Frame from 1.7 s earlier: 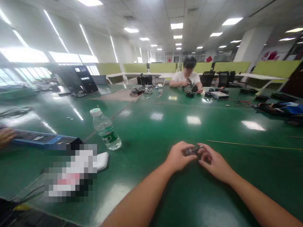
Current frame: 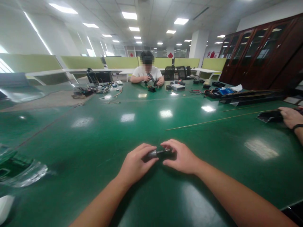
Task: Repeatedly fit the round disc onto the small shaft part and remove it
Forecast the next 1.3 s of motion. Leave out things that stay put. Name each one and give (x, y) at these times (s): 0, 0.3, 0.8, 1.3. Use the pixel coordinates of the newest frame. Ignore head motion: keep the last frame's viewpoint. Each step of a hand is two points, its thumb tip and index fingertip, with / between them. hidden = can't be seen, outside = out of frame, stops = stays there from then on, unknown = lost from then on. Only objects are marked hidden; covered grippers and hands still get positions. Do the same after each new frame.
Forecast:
right hand: (165, 163)/(160, 146) (165, 159)/(160, 151) (164, 159)/(163, 156) (165, 156)/(165, 154)

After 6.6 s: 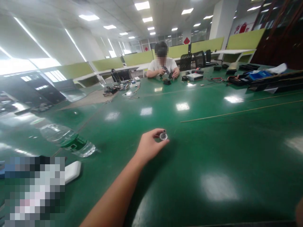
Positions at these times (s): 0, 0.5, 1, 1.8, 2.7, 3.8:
round metal disc with dark hub: (163, 136) (160, 138) (162, 143) (170, 143) (171, 145) (168, 143)
small dark shaft part: hidden hidden (171, 141) (180, 144) (181, 144) (179, 143)
left hand: (168, 140)/(165, 132) (165, 144)/(162, 136) (169, 147)/(169, 139) (171, 149)/(174, 138) (172, 149)/(175, 142) (170, 147)/(172, 140)

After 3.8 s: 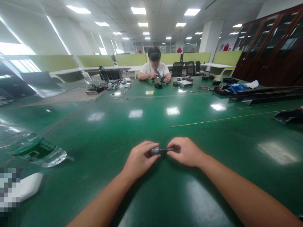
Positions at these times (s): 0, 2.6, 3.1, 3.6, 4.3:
round metal disc with dark hub: (155, 151) (55, 203) (83, 171) (99, 152) (156, 152)
right hand: (169, 153)/(169, 151) (166, 163)/(160, 156) (166, 164)/(160, 157) (167, 161)/(161, 155) (169, 159)/(164, 150)

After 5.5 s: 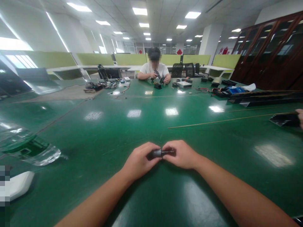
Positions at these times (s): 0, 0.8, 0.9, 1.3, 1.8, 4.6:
left hand: (160, 157)/(161, 152) (159, 157)/(160, 152) (159, 157)/(160, 152) (159, 156)/(160, 151) (158, 156)/(160, 151) (142, 149)/(146, 138)
right hand: (165, 157)/(162, 154) (165, 156)/(163, 153) (165, 156)/(163, 153) (165, 156)/(163, 153) (165, 156)/(164, 153) (165, 151)/(164, 148)

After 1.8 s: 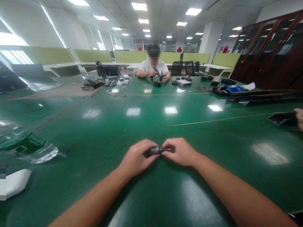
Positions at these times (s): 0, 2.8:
left hand: (157, 154)/(158, 149) (140, 148)/(144, 136)

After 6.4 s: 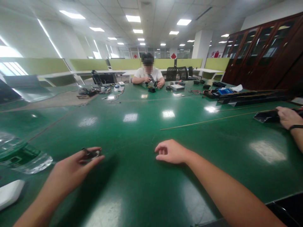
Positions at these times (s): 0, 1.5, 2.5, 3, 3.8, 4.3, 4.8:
round metal disc with dark hub: (93, 154) (153, 142) (153, 143) (154, 144) (154, 145) (153, 145) (152, 144)
left hand: (111, 150)/(108, 145) (156, 147)/(156, 140) (154, 147)/(155, 141) (156, 149)/(157, 140) (157, 150)/(157, 143) (156, 149)/(156, 143) (155, 148)/(155, 142)
right hand: (157, 159)/(155, 154) (158, 154)/(158, 151) (161, 148)/(159, 142) (161, 148)/(158, 142) (161, 149)/(158, 146) stops

